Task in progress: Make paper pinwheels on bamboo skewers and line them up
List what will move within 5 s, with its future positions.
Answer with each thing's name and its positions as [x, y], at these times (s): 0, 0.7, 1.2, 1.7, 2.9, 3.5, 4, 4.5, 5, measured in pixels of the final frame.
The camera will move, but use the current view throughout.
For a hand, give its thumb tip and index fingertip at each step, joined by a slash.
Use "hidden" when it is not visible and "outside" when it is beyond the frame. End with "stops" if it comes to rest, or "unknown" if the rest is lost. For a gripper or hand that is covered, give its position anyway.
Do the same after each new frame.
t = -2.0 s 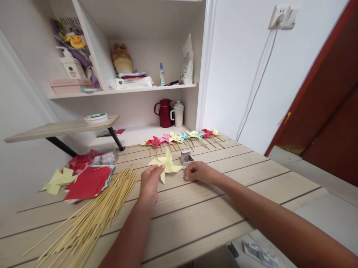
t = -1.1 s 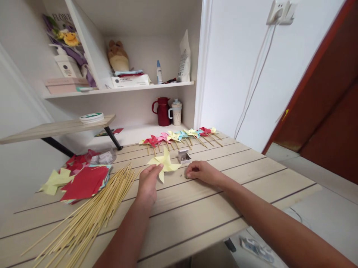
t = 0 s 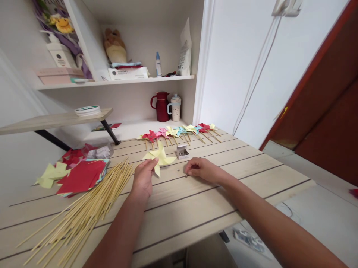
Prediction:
right hand: [189, 174]/[186, 174] [183, 175]/[187, 174] [180, 175]/[186, 172] [181, 169]/[185, 169] [187, 173]/[187, 171] [182, 172]/[185, 170] [190, 174]/[188, 173] [178, 174]/[177, 175] [179, 177]/[176, 178]

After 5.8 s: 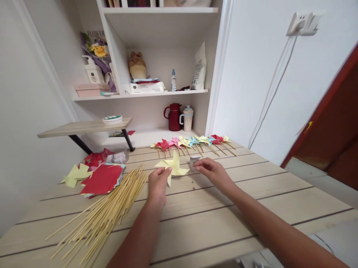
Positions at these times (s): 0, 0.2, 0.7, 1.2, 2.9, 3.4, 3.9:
yellow paper pinwheel: [173, 167] [175, 167] [177, 165] [178, 166] [180, 165] [180, 165] [177, 164]
left hand: [172, 168]/[171, 170] [174, 168]/[172, 170] [177, 168]/[176, 170] [179, 169]/[178, 172] [181, 167]/[176, 168] [181, 168]/[179, 169] [178, 169]/[177, 168]
right hand: [196, 168]/[194, 168] [193, 167]/[191, 160] [180, 169]/[178, 164] [181, 168]/[181, 168] [184, 166]/[183, 166] stops

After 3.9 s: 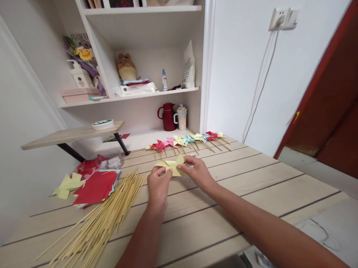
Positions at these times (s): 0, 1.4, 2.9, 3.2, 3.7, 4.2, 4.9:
yellow paper pinwheel: [172, 165] [163, 167] [167, 167] [164, 162] [171, 163] stops
left hand: [173, 170]/[173, 169] [162, 169]/[157, 169] [168, 168]/[166, 170] [164, 166]/[163, 167] [171, 167]/[173, 171] stops
right hand: [178, 166]/[179, 167] [190, 188]/[187, 188] [179, 167]/[180, 169] [172, 168]/[173, 168] [176, 168]/[176, 169] [179, 166]/[179, 169] [179, 166]/[180, 169]

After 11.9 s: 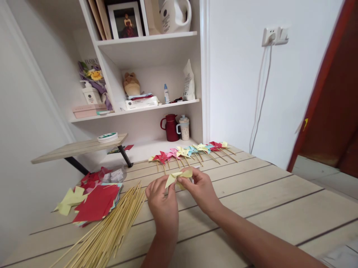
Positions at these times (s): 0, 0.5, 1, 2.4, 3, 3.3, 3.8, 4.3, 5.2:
yellow paper pinwheel: [178, 176] [174, 174] [174, 174] [183, 182] [186, 190] [186, 190] [183, 181] [183, 185] [184, 174]
left hand: [172, 181]/[173, 179] [171, 176]/[171, 182] [171, 178]/[172, 182] [176, 184]/[181, 186] [170, 188]/[180, 183] [172, 188]/[182, 185] [175, 182]/[179, 183] [175, 185]/[181, 185] [166, 177]/[171, 178]
right hand: [180, 178]/[180, 180] [177, 176]/[178, 179] [178, 176]/[178, 178] [185, 179]/[185, 182] [190, 187]/[186, 189] [191, 184]/[185, 189] [187, 178]/[183, 181] [188, 179]/[184, 184] [182, 175]/[187, 173]

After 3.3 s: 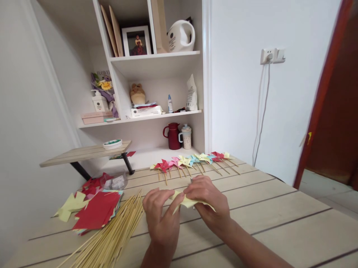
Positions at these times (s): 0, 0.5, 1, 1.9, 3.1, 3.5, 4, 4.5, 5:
yellow paper pinwheel: [188, 201] [185, 191] [185, 195] [186, 184] [194, 177] [197, 177] [196, 177] [190, 184] [196, 175]
left hand: [174, 198]/[184, 196] [177, 192]/[181, 193] [177, 195]/[183, 195] [168, 186]/[173, 187] [176, 197]/[181, 199] [137, 192]/[142, 185] [148, 207]/[148, 206] [170, 205]/[171, 207] [169, 213]/[171, 204]
right hand: [193, 195]/[187, 200] [189, 189]/[185, 192] [189, 190]/[186, 194] [184, 186]/[189, 184] [193, 182]/[196, 180] [194, 181]/[196, 178] [194, 180]/[195, 177] [190, 187]/[189, 184] [196, 179]/[196, 177]

